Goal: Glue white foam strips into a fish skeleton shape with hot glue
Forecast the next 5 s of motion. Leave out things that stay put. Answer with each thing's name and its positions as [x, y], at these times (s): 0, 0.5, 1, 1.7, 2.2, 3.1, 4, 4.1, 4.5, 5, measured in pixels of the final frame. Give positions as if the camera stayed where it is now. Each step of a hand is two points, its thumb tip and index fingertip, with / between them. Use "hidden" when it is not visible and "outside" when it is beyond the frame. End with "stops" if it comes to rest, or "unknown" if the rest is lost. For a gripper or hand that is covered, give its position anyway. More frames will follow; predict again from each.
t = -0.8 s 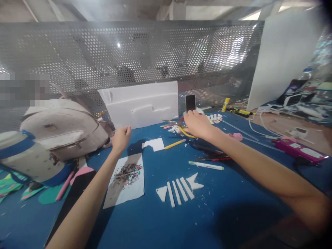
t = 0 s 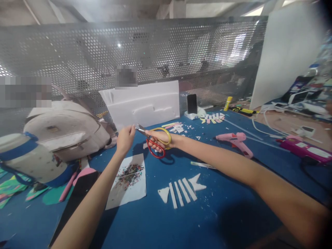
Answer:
red and yellow scissors: [154, 139] [163, 130] [169, 128] [171, 138] [172, 142] stops
left hand: [138, 128]/[135, 127] [134, 126]/[131, 124] [122, 121]/[119, 119] [130, 121]/[129, 121] [180, 136]/[180, 143] [174, 154]/[170, 144] [157, 155]/[159, 159] [159, 158]/[161, 162] [162, 163]/[167, 173] [136, 164]/[136, 165]
right hand: [144, 142]/[147, 148] [157, 135]/[161, 139] [170, 132]/[172, 128] [171, 137]/[171, 133] [184, 137]/[177, 133] [191, 144]/[189, 146] [161, 151]/[163, 154] [161, 153]/[162, 155] [158, 163]/[156, 163] [162, 152]/[161, 153]

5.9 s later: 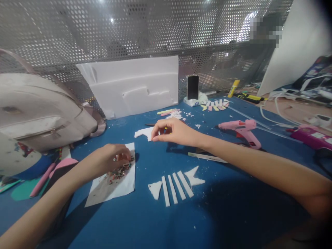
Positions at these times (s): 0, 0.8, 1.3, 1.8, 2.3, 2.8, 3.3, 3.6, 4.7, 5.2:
left hand: [130, 160]/[131, 161] [146, 151]/[144, 154] [152, 156]/[150, 155] [158, 162]/[156, 163] [149, 153]/[148, 155] [147, 152]/[143, 152] [145, 151]/[140, 153] [144, 152]/[139, 154] [151, 156]/[146, 158] [145, 154]/[140, 156]
right hand: [154, 140]/[154, 140] [148, 155]/[148, 154] [153, 148]/[153, 151] [151, 152]/[151, 154] [149, 154]/[150, 149] [149, 152]/[152, 150] [149, 151]/[152, 150] [148, 152]/[151, 151] [147, 154]/[150, 152] [145, 157]/[149, 156]

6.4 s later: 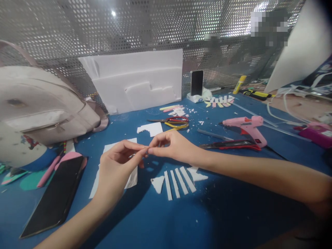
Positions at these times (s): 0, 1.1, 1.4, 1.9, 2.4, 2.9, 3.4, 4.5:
left hand: [147, 150]/[143, 152] [144, 146]/[141, 144] [144, 146]/[141, 145] [149, 150]/[146, 149] [152, 151]/[150, 151] [146, 144]/[144, 147] [138, 141]/[139, 143] [145, 144]/[143, 143]
right hand: [146, 152]/[148, 154] [149, 148]/[148, 150] [147, 148]/[148, 149] [149, 149]/[151, 148] [149, 147]/[151, 150] [154, 134]/[156, 137] [165, 116]/[167, 119] [156, 137]/[156, 138]

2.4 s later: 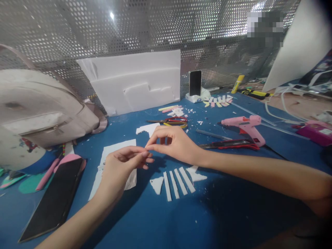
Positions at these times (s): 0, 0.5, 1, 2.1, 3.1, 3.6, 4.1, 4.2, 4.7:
left hand: [150, 152]/[148, 152] [144, 145]/[142, 148] [137, 142]/[137, 144] [143, 146]/[141, 144] [148, 150]/[146, 149] [145, 152]/[142, 153] [156, 160]/[156, 148] [155, 160]/[156, 160] [186, 229]/[196, 227]
right hand: [147, 148]/[149, 151] [153, 135]/[154, 138] [163, 117]/[165, 120] [154, 138]/[155, 139] [159, 120]/[161, 123] [159, 124]/[160, 126] [156, 122]/[160, 127] [154, 126]/[159, 129] [209, 145]/[209, 150]

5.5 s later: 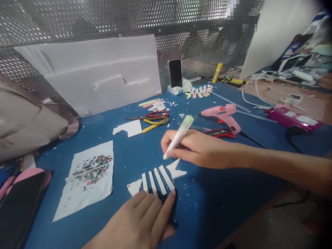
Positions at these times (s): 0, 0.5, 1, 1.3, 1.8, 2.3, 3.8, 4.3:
white pen with green end: [178, 137] [167, 154] [165, 159] [167, 168] [172, 147] [175, 144] [174, 154] [175, 154]
left hand: [176, 229]/[176, 195] [170, 217]/[170, 188] [170, 214]/[169, 188] [170, 215]/[170, 189] [171, 210]/[171, 188] [171, 209]/[171, 189] [171, 196]/[173, 177] [172, 195]/[174, 178]
right hand: [169, 153]/[171, 156] [162, 167]/[165, 169] [160, 173]/[164, 172] [160, 178]/[164, 175] [165, 164]/[166, 168] [167, 160]/[168, 165] [169, 167]/[171, 168] [169, 167]/[172, 168]

